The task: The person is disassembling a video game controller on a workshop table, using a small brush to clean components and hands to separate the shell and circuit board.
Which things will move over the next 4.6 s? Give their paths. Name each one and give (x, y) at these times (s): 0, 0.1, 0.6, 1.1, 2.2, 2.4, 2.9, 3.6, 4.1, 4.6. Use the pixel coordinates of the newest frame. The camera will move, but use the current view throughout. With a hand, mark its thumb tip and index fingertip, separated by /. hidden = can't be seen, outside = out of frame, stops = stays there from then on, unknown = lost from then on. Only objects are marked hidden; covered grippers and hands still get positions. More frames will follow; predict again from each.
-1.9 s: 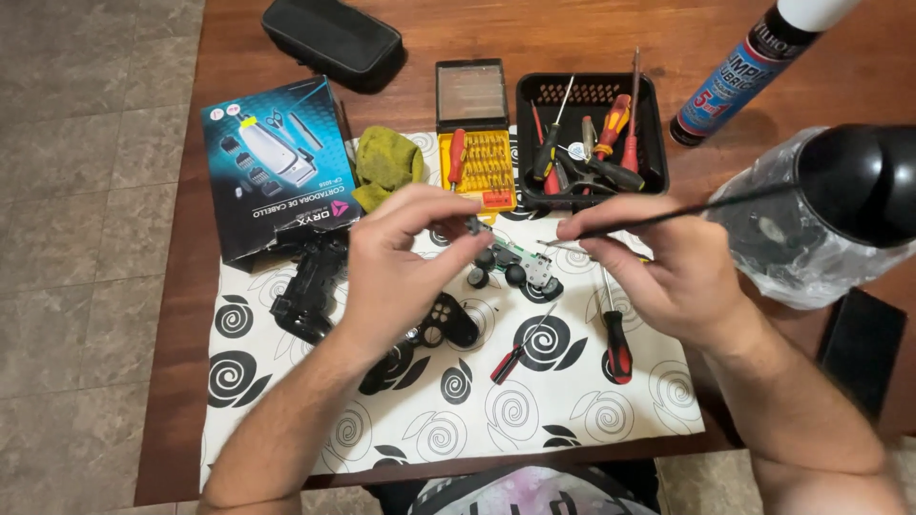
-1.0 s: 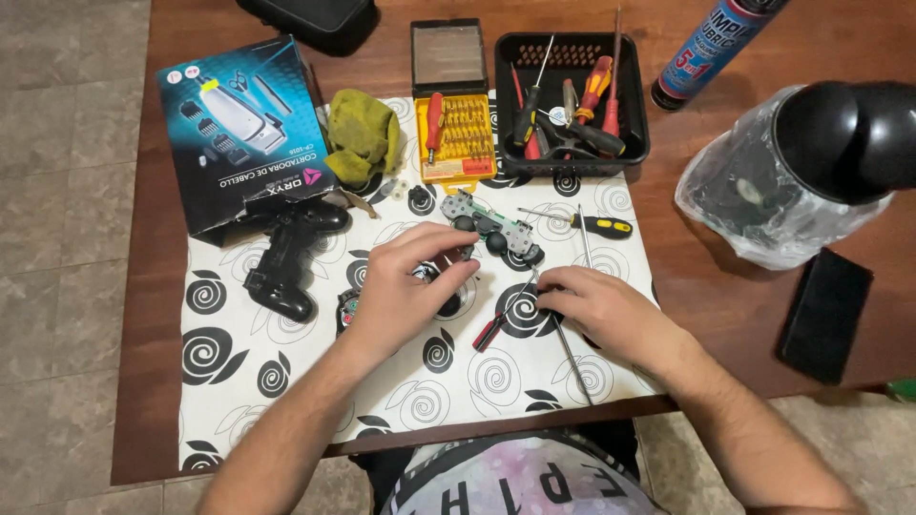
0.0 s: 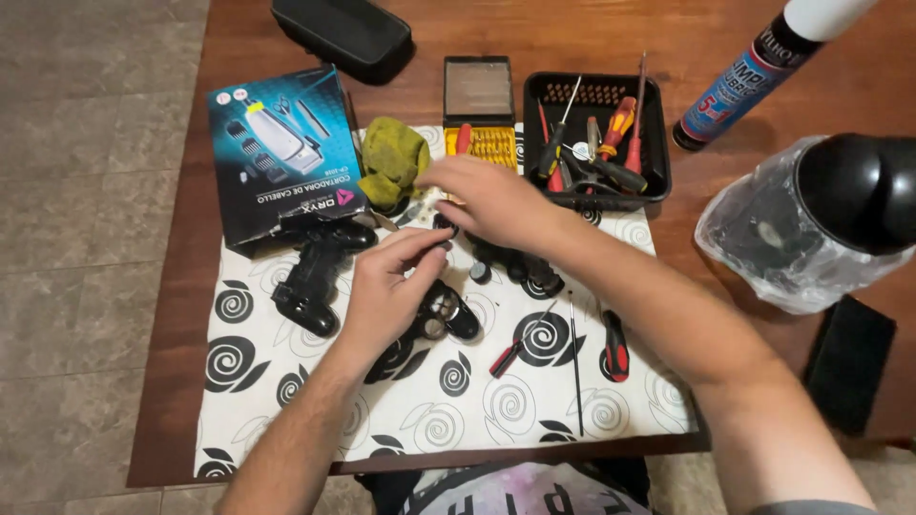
yellow-green cloth: (392, 160) (388, 152) (395, 156) (432, 145) (445, 173) stops
left hand: (438, 248)/(451, 230) (438, 251)/(445, 224) (449, 258)/(450, 246) (445, 260)/(434, 237) (431, 258)/(425, 240) stops
right hand: (437, 204)/(417, 183) (407, 191)/(378, 172) (397, 202)/(398, 192) (450, 196)/(453, 189) (455, 252)/(445, 250) (456, 249)/(444, 246) (451, 245)/(439, 244) stops

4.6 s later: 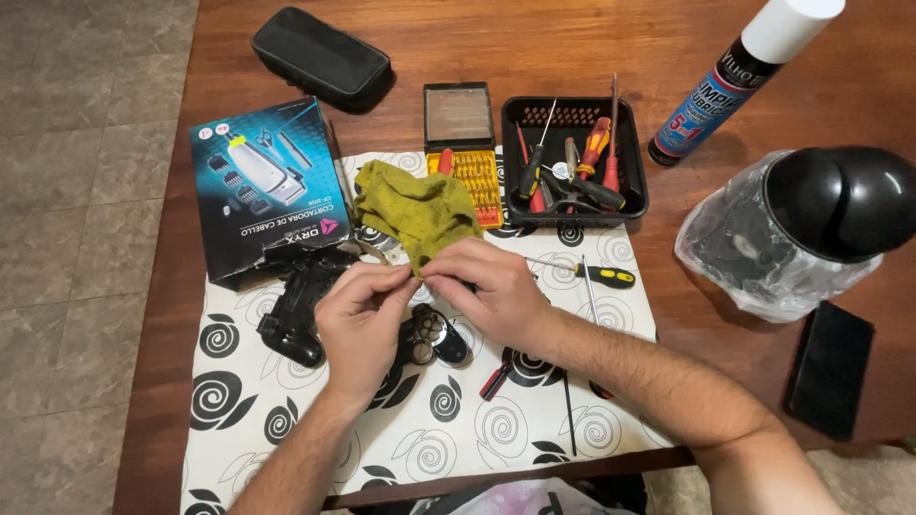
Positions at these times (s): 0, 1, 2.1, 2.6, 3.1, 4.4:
right hand: (430, 272)/(418, 272) (429, 273)/(419, 273) (426, 273)/(417, 274) (427, 274)/(417, 274) (427, 275)/(415, 274) (441, 250)/(434, 251)

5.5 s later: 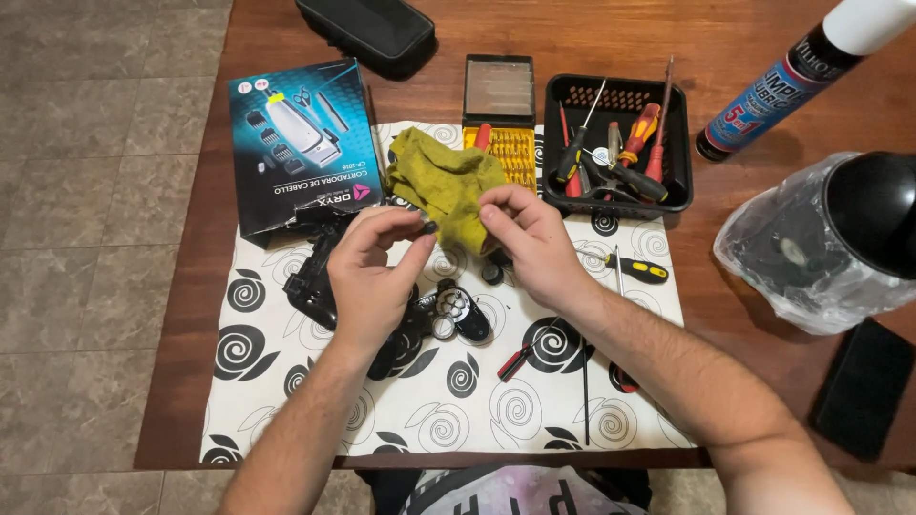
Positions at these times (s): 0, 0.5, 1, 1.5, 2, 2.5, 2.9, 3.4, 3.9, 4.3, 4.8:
small black controller button: (428, 227) (435, 227) (432, 222) (415, 215) (413, 216) (399, 208) (399, 206) (425, 220) (419, 220) (373, 192) (430, 215)
yellow-green cloth: (445, 183) (442, 180) (440, 176) (425, 163) (408, 162) (386, 136) (382, 138) (383, 137) (352, 134) (377, 148) (377, 148)
left hand: (432, 235)/(417, 214) (428, 228)/(431, 216) (426, 231)/(428, 213) (406, 223)/(409, 206) (403, 224)/(407, 207) (390, 216)/(393, 199) (390, 215)/(393, 199) (416, 226)/(420, 212) (411, 227)/(414, 210) (368, 202)/(368, 183) (428, 225)/(435, 207)
right hand: (487, 207)/(476, 200) (480, 212)/(471, 206) (484, 202)/(476, 194) (460, 130)/(453, 123) (444, 214)/(406, 169) (415, 136)/(390, 113) (389, 140)/(376, 124) (396, 187)/(375, 146) (360, 186)/(340, 144) (399, 183)/(368, 103) (555, 275)/(540, 253)

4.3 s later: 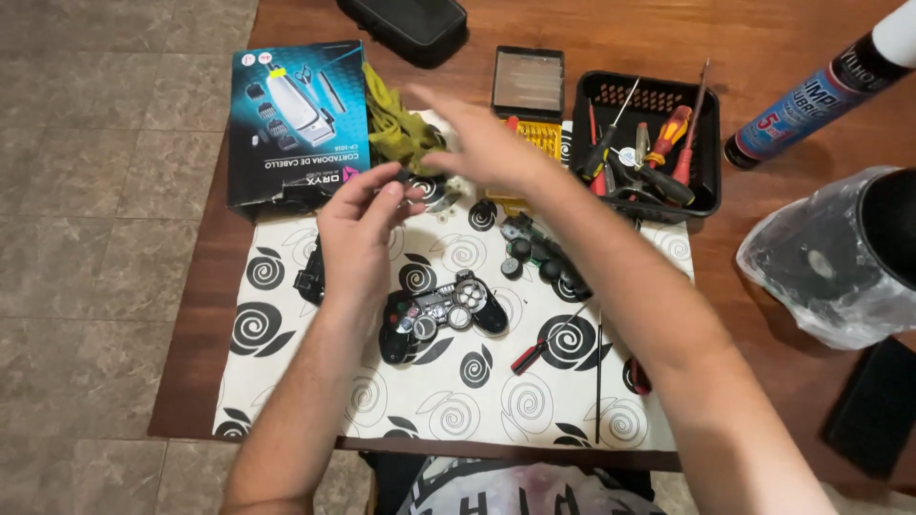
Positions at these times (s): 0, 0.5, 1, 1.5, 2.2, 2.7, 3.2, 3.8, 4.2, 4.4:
small black controller button: (404, 175) (457, 202) (468, 216) stops
left hand: (398, 185)/(399, 166) (454, 213)/(462, 195) (459, 223)/(465, 211) (456, 225)/(465, 214) (459, 227)/(461, 217) (449, 225)/(447, 199) (446, 222)/(450, 197) (449, 208)/(451, 191) stops
right hand: (427, 168)/(403, 85) (580, 270)/(567, 247) (574, 307)/(560, 291) (570, 308)/(560, 297) stops

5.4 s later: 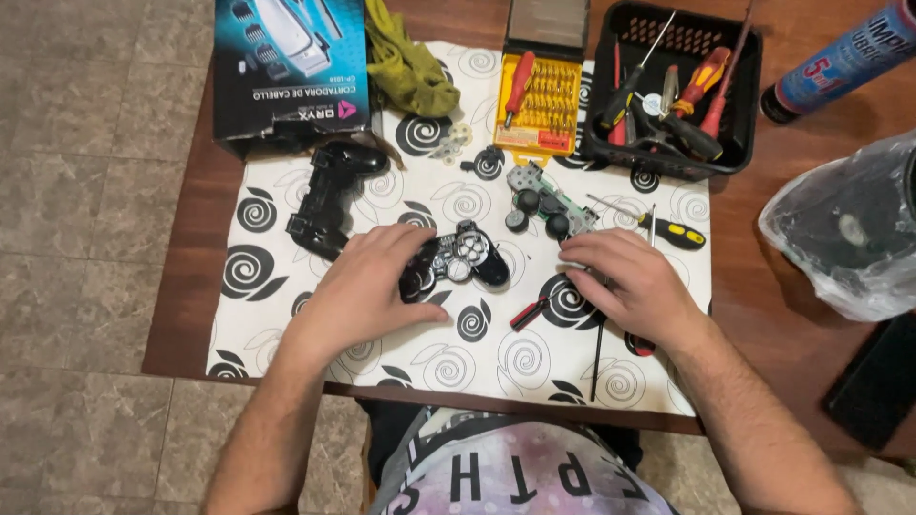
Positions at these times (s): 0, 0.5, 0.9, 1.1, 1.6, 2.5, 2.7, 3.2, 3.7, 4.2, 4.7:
yellow-green cloth: (408, 72) (408, 72) (408, 72) (408, 72) (408, 72) (420, 62) (454, 68) (482, 38) (457, 67) (446, 65) (420, 75)
black controller front shell with buttons: (448, 262) (468, 253) stops
left hand: (448, 324)/(432, 236) (461, 276)/(472, 221) (468, 267)/(471, 216) (453, 226)/(454, 198) (461, 177)/(469, 163) (427, 70)/(439, 65) (477, 82)/(479, 57) (477, 43)/outside (439, 53)/(439, 52) (429, 93)/(425, 75) (374, 137)/(378, 141)
right hand: (566, 270)/(559, 256) (568, 261)/(566, 250) (573, 258)/(571, 239) (572, 257)/(569, 238) (578, 251)/(574, 235) (580, 260)/(577, 242) (579, 258)/(578, 240) (578, 256)/(575, 241) (579, 257)/(575, 242) (578, 257)/(572, 241) (569, 269)/(565, 247)

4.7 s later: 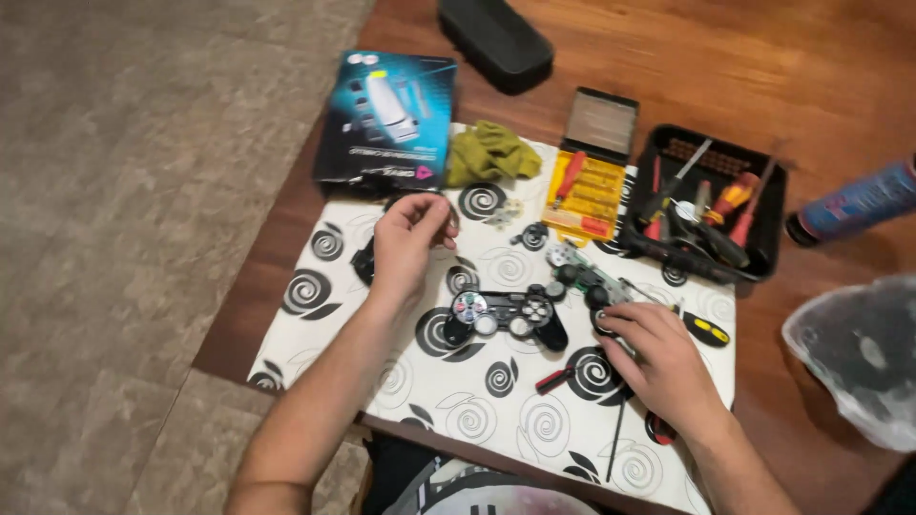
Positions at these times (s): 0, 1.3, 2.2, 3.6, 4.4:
blue hair clipper box: (386, 122) (384, 106) (390, 65) (397, 111) (397, 111)
left hand: (445, 202)/(447, 206) (401, 152)/(412, 169) (412, 97)/(413, 97) (506, 256)/(514, 237) (511, 348)/(534, 295)
right hand: (600, 343)/(598, 323) (594, 344)/(590, 328) (594, 350)/(592, 331) (598, 341)/(596, 328) (595, 386)/(599, 350)

